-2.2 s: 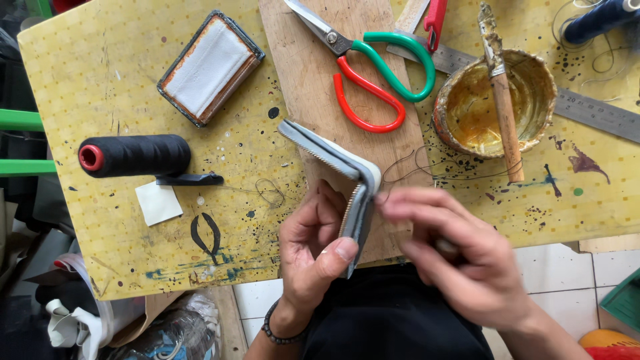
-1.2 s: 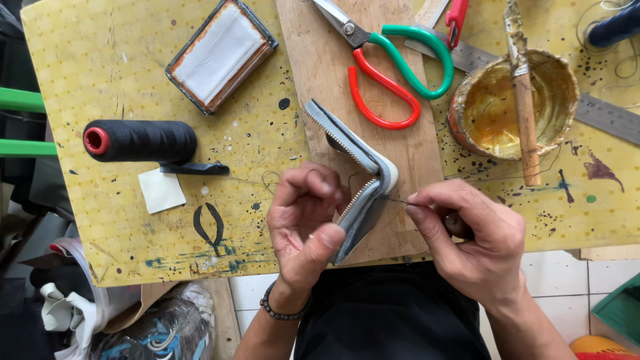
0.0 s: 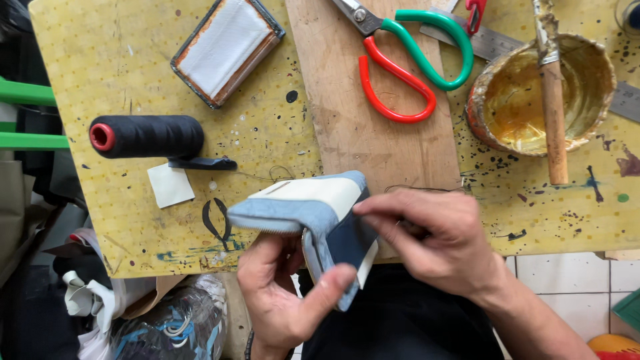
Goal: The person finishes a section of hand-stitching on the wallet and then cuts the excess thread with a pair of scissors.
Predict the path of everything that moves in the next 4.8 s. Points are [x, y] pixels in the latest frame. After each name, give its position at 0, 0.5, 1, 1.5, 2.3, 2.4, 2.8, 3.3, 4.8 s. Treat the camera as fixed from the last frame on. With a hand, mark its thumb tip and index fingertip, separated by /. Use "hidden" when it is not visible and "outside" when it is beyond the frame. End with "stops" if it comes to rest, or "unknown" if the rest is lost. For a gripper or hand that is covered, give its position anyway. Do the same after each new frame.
blue and cream zip wallet: [322, 215] [316, 208] [316, 203] [329, 195] [343, 192] [341, 190] [343, 190] [341, 186] [349, 187]
wooden-handled stitching awl: [412, 228] [379, 241] [355, 227] hidden hidden hidden hidden hidden [420, 234]
strand of black thread: [420, 188] [420, 136] stops
left hand: [349, 276]/[323, 247] [324, 246]/[309, 265] [333, 251]/[324, 250] [350, 248]/[339, 250] [329, 232]/[325, 227] [343, 224]/[340, 219] [348, 222]/[342, 210] [347, 230]/[335, 221] [337, 229]/[344, 209]
right hand: [367, 224]/[359, 217] [367, 249]/[359, 233] [362, 236]/[351, 224] [364, 225]/[365, 220] [384, 207]/[369, 205] [379, 208]/[367, 207] [373, 214]/[368, 210] [371, 207]/[371, 207] [383, 228]/[382, 225]

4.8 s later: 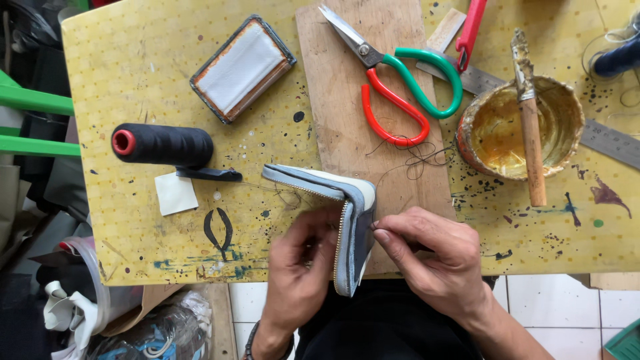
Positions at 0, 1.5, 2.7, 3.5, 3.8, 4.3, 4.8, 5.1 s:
wooden-handled stitching awl: [412, 245] [425, 236] [421, 245] [417, 237] [416, 234] [409, 231] [416, 215] [409, 220]
strand of black thread: [415, 158] [415, 158] [406, 176] [402, 215] [408, 186] [419, 186] [438, 178] [423, 191]
left hand: [335, 239]/[342, 221] [341, 253]/[345, 232] [341, 252]/[344, 237] [333, 266]/[310, 266] [317, 245]/[307, 234] [348, 225]/[331, 229] [351, 279]/[339, 214] [346, 250]/[342, 224]
right hand: [379, 239]/[378, 236] [388, 269]/[380, 259] [380, 238]/[385, 231] [420, 239]/[431, 217] [382, 224]/[389, 220] [376, 220]/[380, 219] [380, 212]/[387, 205] [426, 235]/[418, 206]

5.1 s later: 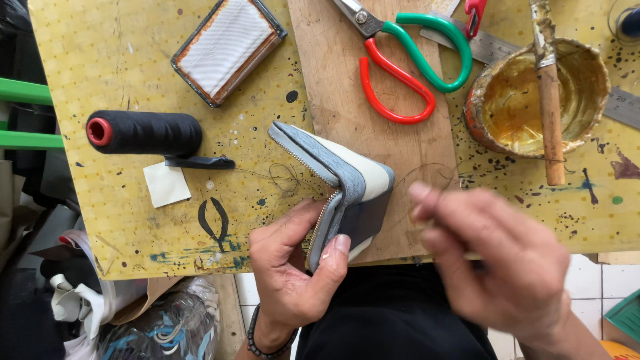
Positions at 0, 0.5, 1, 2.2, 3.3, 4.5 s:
blue and cream zip wallet: [350, 188] [349, 186] [359, 188] [356, 197] [307, 179] [356, 217]
wooden-handled stitching awl: [414, 210] [400, 221] hidden hidden hidden [449, 247]
strand of black thread: [430, 178] [408, 181] [408, 181] hidden [376, 196] [416, 203]
left hand: [346, 245]/[342, 216] [354, 247]/[355, 214] [369, 250]/[370, 221] [320, 247]/[326, 244] [316, 241]/[314, 215] [351, 256]/[358, 254]
right hand: [434, 227]/[425, 196] [391, 224]/[381, 215] [405, 210]/[392, 209] [395, 228]/[389, 223] [375, 222]/[368, 215] [417, 257]/[412, 253]

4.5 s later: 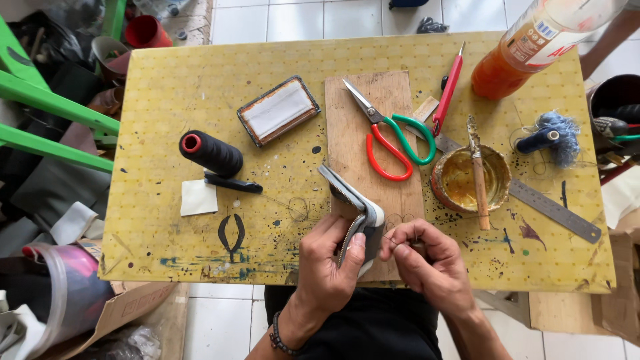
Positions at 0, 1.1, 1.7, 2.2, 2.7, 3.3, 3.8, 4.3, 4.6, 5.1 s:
blue and cream zip wallet: [363, 215] [343, 204] [348, 206] [351, 202] [350, 202] [346, 204] [348, 203] [352, 204] [353, 208] [362, 203]
wooden-handled stitching awl: [417, 247] hidden [429, 231] [390, 233] [389, 231] [383, 236] [372, 223] [377, 224] [381, 224] hidden
strand of black thread: [398, 219] hidden [395, 216] [406, 199] [406, 205] [404, 193] stops
left hand: [359, 238]/[359, 243] [331, 232]/[304, 227] [329, 238]/[327, 220] [340, 228]/[344, 219] [346, 227]/[350, 218] [343, 229]/[332, 243] [350, 232]/[349, 234] [355, 236]/[355, 230] [332, 221]/[328, 218] [334, 243]/[337, 241]

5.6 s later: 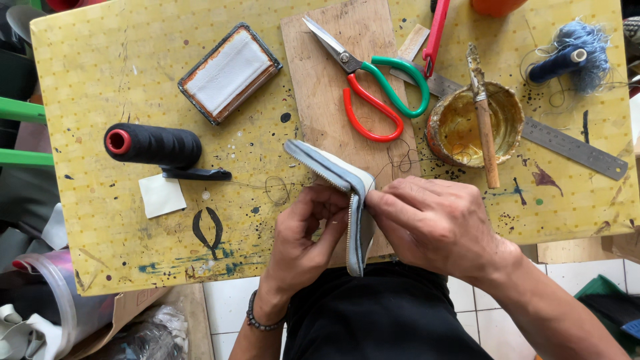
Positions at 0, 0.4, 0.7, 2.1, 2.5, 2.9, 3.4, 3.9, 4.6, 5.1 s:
blue and cream zip wallet: [350, 192] [338, 198] [338, 198] [334, 197] [331, 199] [333, 202] [340, 201] [339, 198] [334, 196] [336, 192]
wooden-handled stitching awl: hidden hidden [408, 231] hidden [401, 207] [433, 200] [396, 219] [394, 216] [405, 181] [376, 218]
strand of black thread: [403, 158] [403, 158] [403, 158] [401, 176] [363, 188] [398, 194] [405, 170] [411, 174] [405, 179] [401, 182]
left hand: [346, 219]/[344, 210] [332, 236]/[317, 209] [331, 233]/[326, 206] [330, 244]/[298, 245] [330, 241]/[304, 230] [312, 234]/[296, 223] [332, 220]/[331, 222] [333, 214]/[329, 223] [333, 231]/[334, 225] [337, 235]/[323, 258]
right hand: [375, 205]/[368, 204] [376, 208]/[371, 211] [377, 227]/[387, 228] [598, 100]/[585, 127] [368, 208]/[369, 200] [423, 194]/[417, 185] [370, 210]/[371, 206] [367, 211]/[368, 209] [380, 186]/[382, 171] [368, 225]/[363, 216]

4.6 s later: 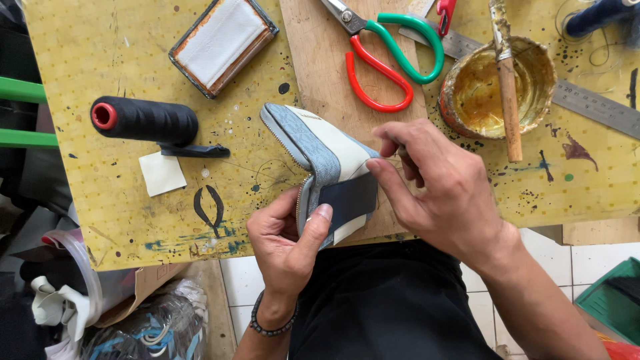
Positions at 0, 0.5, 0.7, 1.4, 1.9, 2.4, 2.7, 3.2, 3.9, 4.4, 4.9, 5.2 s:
blue and cream zip wallet: [330, 175] [331, 171] [331, 172] [340, 176] [349, 172] [348, 172] [340, 172] [345, 167] [337, 171] [333, 174] [309, 177] [321, 176]
wooden-handled stitching awl: [405, 157] [373, 199] [371, 198] hidden hidden hidden hidden [402, 209] [429, 196] [440, 234] hidden hidden
strand of black thread: [410, 156] [405, 159] [405, 159] [405, 159] [405, 159] [405, 159] [405, 159] [403, 171] [397, 167] [394, 180] [384, 187] [378, 191]
left hand: [328, 213]/[330, 206] [331, 217]/[317, 241] [334, 219]/[323, 238] [327, 218]/[338, 207] [312, 224]/[320, 220] [346, 199]/[349, 188] [351, 228]/[333, 191] [355, 215]/[345, 201] [336, 210]/[332, 217] [340, 216]/[339, 201] [302, 221]/[277, 238] [315, 223]/[307, 227]
right hand: [378, 164]/[379, 146] [365, 207]/[359, 197] [367, 204]/[360, 198] [369, 196]/[366, 191] [378, 189]/[375, 188] [375, 185]/[370, 187] [380, 179]/[365, 187] [381, 215]/[393, 210] [392, 198]/[378, 190] [433, 265]/[397, 232] unknown

